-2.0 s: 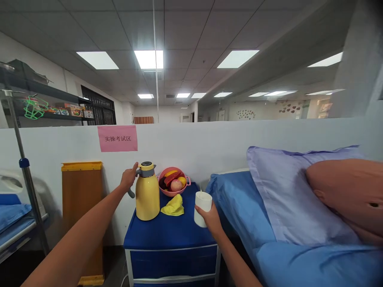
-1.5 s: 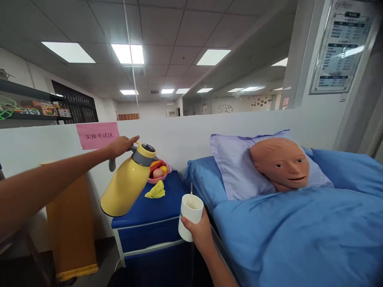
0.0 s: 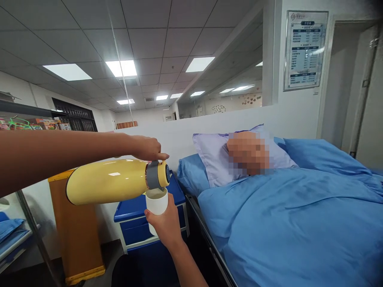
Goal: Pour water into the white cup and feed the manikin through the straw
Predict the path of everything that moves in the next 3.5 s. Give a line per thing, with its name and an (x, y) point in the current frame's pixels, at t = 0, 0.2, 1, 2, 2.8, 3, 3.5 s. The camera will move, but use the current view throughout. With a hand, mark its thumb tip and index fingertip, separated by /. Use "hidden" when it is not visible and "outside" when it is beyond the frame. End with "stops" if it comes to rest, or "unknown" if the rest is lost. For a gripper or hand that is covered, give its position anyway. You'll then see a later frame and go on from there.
yellow thermos jug with grey handle: hidden hidden (119, 183) (116, 192) (120, 191) stops
white cup with straw: (157, 210) (156, 212) (153, 218) (147, 226) (146, 228) (145, 229) (145, 231)
right hand: (147, 212)/(158, 197) (147, 214)/(156, 200) (143, 216)/(153, 202) (137, 223)/(146, 209) (137, 225)/(146, 211) stops

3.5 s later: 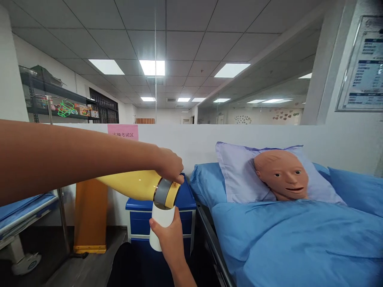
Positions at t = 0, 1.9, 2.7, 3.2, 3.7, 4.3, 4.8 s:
yellow thermos jug with grey handle: (139, 183) (145, 178) (145, 178) (145, 178) hidden hidden hidden
white cup with straw: (162, 226) (179, 213) (289, 218) (311, 221) (320, 221) (316, 218) (314, 215)
yellow cloth: hidden (166, 179) (204, 182) (243, 186) (270, 179) (266, 190) (269, 190)
right hand: (152, 218)/(162, 207) (173, 216)/(178, 205) (276, 208)/(282, 209) (299, 216)/(302, 211) (309, 212)/(311, 210) (309, 212)/(303, 212) (307, 207)/(300, 206)

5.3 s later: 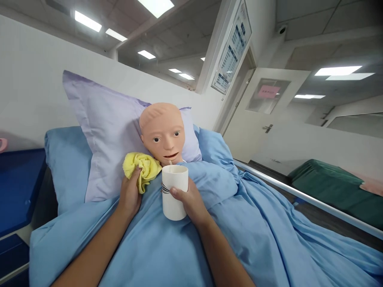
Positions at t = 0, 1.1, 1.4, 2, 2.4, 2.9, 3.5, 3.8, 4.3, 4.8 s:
white cup with straw: (175, 192) (175, 193) (176, 192) (177, 192) (173, 194) (172, 195) (172, 197) (184, 192) (196, 186) (196, 186)
yellow cloth: (142, 168) (144, 170) (144, 170) (144, 170) (143, 170) (142, 171) (142, 170) (136, 164) (178, 165) (186, 162)
left hand: (141, 165)/(142, 160) (143, 167)/(144, 161) (143, 167)/(143, 161) (143, 167)/(143, 161) (143, 167)/(144, 162) (143, 168)/(144, 161) (143, 168)/(144, 162) (144, 165)/(136, 158) (180, 170)/(186, 164) (182, 171)/(189, 167)
right hand: (168, 188)/(167, 177) (170, 187)/(169, 179) (172, 185)/(170, 177) (173, 185)/(170, 176) (165, 190)/(168, 180) (162, 192)/(167, 178) (162, 195)/(168, 179) (176, 188)/(183, 174) (196, 175)/(197, 170) (195, 175)/(197, 168)

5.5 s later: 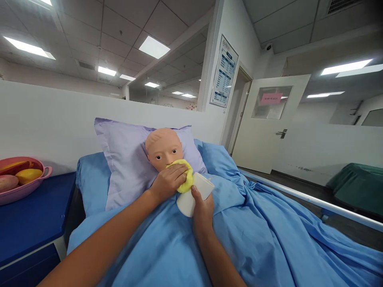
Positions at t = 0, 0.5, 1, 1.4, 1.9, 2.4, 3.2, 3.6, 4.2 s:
white cup with straw: (195, 195) (195, 195) (190, 196) (182, 202) (175, 208) (175, 207) (181, 195) (179, 197) (179, 198)
yellow cloth: (183, 175) (183, 178) (161, 193) (151, 187) stops
left hand: (184, 179)/(189, 177) (184, 183)/(189, 182) (160, 194)/(167, 185) (153, 190)/(152, 182) stops
right hand: (192, 184)/(196, 179) (192, 184)/(196, 179) (187, 186)/(192, 183) (180, 195)/(178, 190) (170, 206)/(169, 198) (171, 201)/(171, 196) (176, 188)/(174, 183) (173, 191)/(172, 184) (173, 193)/(173, 186)

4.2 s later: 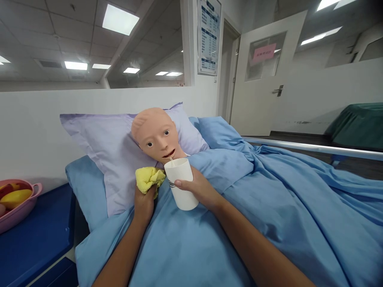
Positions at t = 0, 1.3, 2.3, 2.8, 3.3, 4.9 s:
white cup with straw: (181, 184) (181, 185) (201, 174) (200, 174) (199, 175) hidden
yellow cloth: (150, 179) (151, 180) (175, 161) (177, 162) (178, 162) (66, 235)
left hand: (155, 181)/(150, 173) (155, 181)/(150, 173) (181, 166)/(185, 158) (180, 163)/(185, 156) (181, 162)/(186, 155) (57, 237)/(71, 221)
right hand: (173, 181)/(172, 172) (172, 182)/(171, 172) (197, 164)/(201, 158) (194, 165)/(198, 157) (192, 167)/(197, 158) unknown

